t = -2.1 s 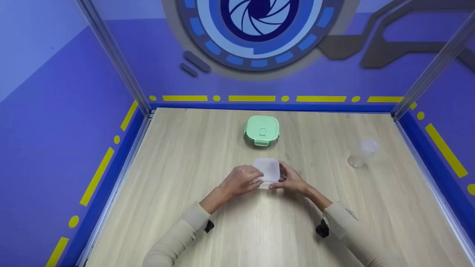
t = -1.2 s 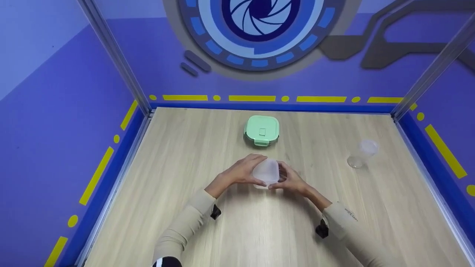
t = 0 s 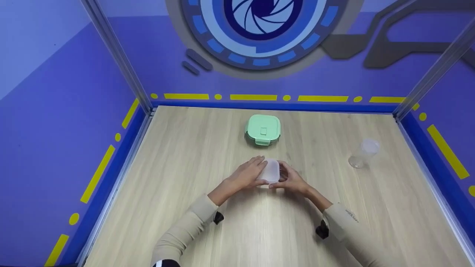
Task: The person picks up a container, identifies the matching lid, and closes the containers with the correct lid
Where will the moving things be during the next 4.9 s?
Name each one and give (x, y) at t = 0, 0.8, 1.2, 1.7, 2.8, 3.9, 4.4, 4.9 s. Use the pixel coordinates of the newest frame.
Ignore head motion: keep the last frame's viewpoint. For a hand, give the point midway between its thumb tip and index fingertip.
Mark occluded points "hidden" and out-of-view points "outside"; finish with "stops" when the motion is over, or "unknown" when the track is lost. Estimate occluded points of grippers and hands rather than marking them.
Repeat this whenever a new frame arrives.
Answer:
left hand: (269, 174) (266, 174) (260, 170) (266, 175) (262, 170) (266, 174) stops

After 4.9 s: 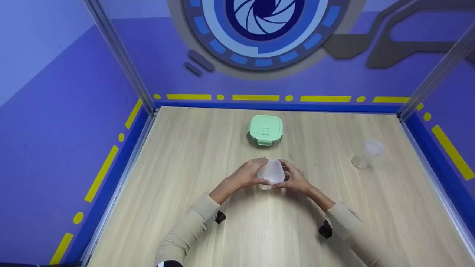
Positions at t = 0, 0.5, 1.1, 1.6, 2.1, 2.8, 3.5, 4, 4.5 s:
translucent square plastic container: (271, 179) (271, 179) (275, 178) (276, 178) (276, 179) (273, 179) (271, 178) (270, 178) (292, 166)
translucent square plastic lid: (271, 171) (271, 171) (275, 171) (276, 171) (276, 172) (273, 173) (271, 172) (271, 172) (292, 160)
left hand: (271, 175) (271, 175) (281, 171) (281, 170) (281, 172) (273, 180) (266, 180) (239, 167) (218, 167)
right hand: (276, 176) (276, 176) (277, 176) (277, 178) (276, 178) (277, 177) (277, 178) (279, 179) (299, 168)

